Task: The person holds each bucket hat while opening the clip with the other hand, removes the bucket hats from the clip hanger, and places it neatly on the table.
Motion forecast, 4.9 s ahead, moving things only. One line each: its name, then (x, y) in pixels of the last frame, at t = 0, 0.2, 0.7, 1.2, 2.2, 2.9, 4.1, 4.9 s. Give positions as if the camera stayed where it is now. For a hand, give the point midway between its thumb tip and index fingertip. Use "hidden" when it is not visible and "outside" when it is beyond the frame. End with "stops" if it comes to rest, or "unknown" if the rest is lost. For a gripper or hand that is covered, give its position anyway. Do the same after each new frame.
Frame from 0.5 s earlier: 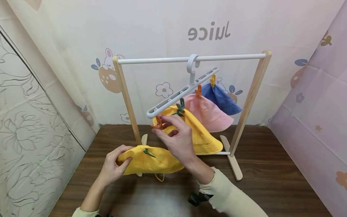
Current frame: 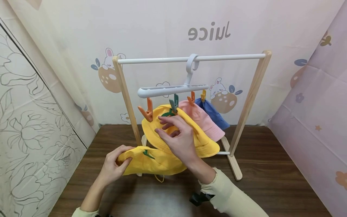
yellow bucket hat: (149, 162) (149, 161) (148, 161) (146, 162) (140, 162) (133, 163) (123, 163) (116, 164)
left hand: (137, 155) (137, 155) (136, 155) (134, 156) (125, 157) (117, 158) (107, 159) (100, 159)
right hand: (162, 125) (162, 126) (164, 127) (164, 131) (170, 135) (179, 135) (199, 127) (211, 121)

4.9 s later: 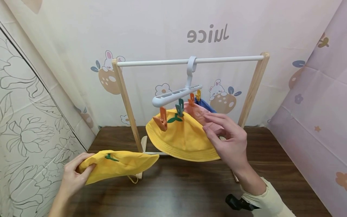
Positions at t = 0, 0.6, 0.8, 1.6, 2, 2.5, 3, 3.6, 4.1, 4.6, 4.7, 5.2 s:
yellow bucket hat: (116, 166) (114, 166) (114, 167) (111, 168) (111, 168) (110, 170) stops
right hand: (210, 123) (211, 119) (211, 118) (207, 113) (205, 114) (203, 113) (201, 112) (200, 113) (198, 111) (196, 111) stops

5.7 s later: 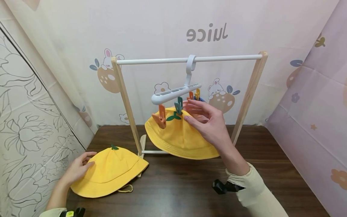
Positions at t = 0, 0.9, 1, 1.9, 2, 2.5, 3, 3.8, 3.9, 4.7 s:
left hand: (99, 158) (100, 159) (100, 159) (102, 157) (102, 157) (104, 157) (106, 157) (112, 155) (113, 156) (123, 155)
right hand: (191, 109) (190, 108) (190, 108) (186, 105) (186, 105) (184, 105) stops

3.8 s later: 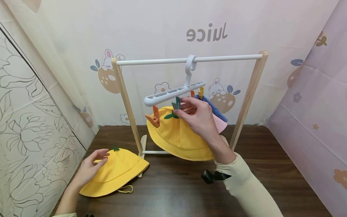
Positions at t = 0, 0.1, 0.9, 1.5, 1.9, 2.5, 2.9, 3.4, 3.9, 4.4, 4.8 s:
left hand: (112, 156) (114, 156) (124, 155) (131, 152) (133, 150) (138, 147) (142, 143) (145, 139) (148, 134) (151, 129) (154, 125)

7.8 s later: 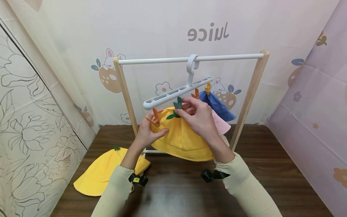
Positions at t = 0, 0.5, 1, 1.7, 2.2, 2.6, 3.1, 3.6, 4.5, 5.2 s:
right hand: (183, 107) (183, 105) (183, 103) (180, 102) (179, 101) stops

